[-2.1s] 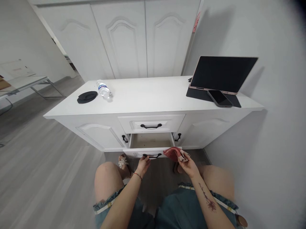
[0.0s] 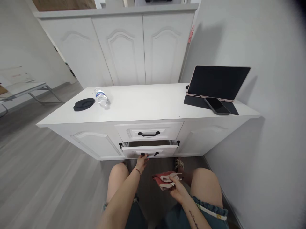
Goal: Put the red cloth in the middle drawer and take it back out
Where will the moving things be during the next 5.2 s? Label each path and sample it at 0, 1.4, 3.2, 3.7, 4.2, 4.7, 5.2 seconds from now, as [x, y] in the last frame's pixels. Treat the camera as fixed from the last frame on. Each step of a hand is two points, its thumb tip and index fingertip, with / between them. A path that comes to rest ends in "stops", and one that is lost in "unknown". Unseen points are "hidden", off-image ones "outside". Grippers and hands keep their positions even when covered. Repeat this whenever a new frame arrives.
red and white cloth: [165, 180] [163, 184] [160, 204] [165, 203] [166, 203] [168, 194] [167, 184]
left hand: [148, 154]/[146, 155] [155, 165]/[153, 166] unknown
right hand: [168, 177]/[169, 176] [161, 180]/[161, 180] [166, 207]/[165, 190] [173, 199]/[170, 197] [169, 199]/[168, 201] [167, 186]/[165, 184] [171, 184]/[171, 182]

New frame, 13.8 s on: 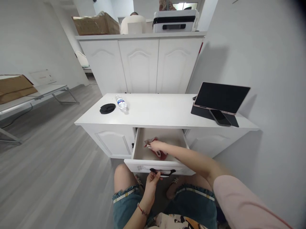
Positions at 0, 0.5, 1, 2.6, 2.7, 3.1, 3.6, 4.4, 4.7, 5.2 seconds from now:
red and white cloth: [156, 148] [174, 142] [195, 142] [148, 149] [144, 151] [140, 156] [155, 156] [178, 158] [186, 159] [185, 162]
white drawer with black handle: [162, 159] [163, 155] [163, 150] hidden [163, 149] stops
left hand: [159, 172]/[158, 177] [159, 166]/[159, 169] [160, 160]/[159, 163] unknown
right hand: [153, 151]/[152, 150] [182, 140]/[176, 136] [201, 147]/[199, 141] [148, 161]/[141, 152] [144, 161]/[138, 153] [139, 163]/[132, 158] unknown

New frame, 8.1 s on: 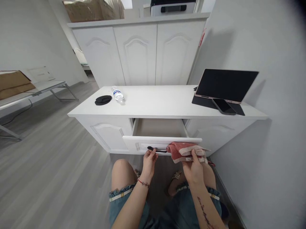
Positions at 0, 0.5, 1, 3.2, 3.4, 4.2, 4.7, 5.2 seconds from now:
red and white cloth: [185, 152] [179, 161] [164, 179] [174, 161] [173, 162] [180, 152] [184, 146] [172, 155]
white drawer with black handle: hidden [164, 142] [164, 142] [159, 137] [159, 137] [158, 143] [156, 153] [154, 158]
white drawer with black handle: [161, 139] [160, 135] [159, 130] [159, 127] stops
left hand: [155, 149]/[153, 153] [156, 144]/[153, 147] [156, 133]/[154, 137] [154, 142]/[154, 142] [155, 142]/[154, 143] [156, 153]/[154, 153] [155, 166]/[154, 165] [156, 172]/[154, 172]
right hand: [192, 149]/[192, 145] [186, 158]/[185, 154] [169, 178]/[167, 175] [176, 152]/[176, 150] [176, 152]/[176, 150] unknown

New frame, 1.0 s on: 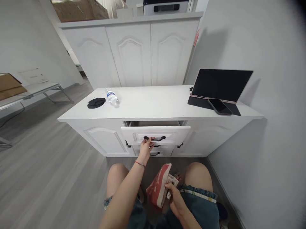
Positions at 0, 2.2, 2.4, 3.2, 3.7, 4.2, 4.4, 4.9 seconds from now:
red and white cloth: [160, 185] [171, 165] [171, 165] [177, 155] [181, 149] [170, 157] [163, 158] [147, 160]
white drawer with black handle: [156, 146] [154, 141] [155, 141] [153, 148] [151, 158] [149, 163] stops
left hand: [152, 137]/[149, 140] [151, 144]/[151, 144] [152, 144]/[151, 146] [153, 157]/[151, 156] [152, 170]/[151, 169] [154, 177]/[151, 177] stops
right hand: [165, 184]/[164, 181] [173, 155]/[173, 153] [174, 155]/[173, 153] unknown

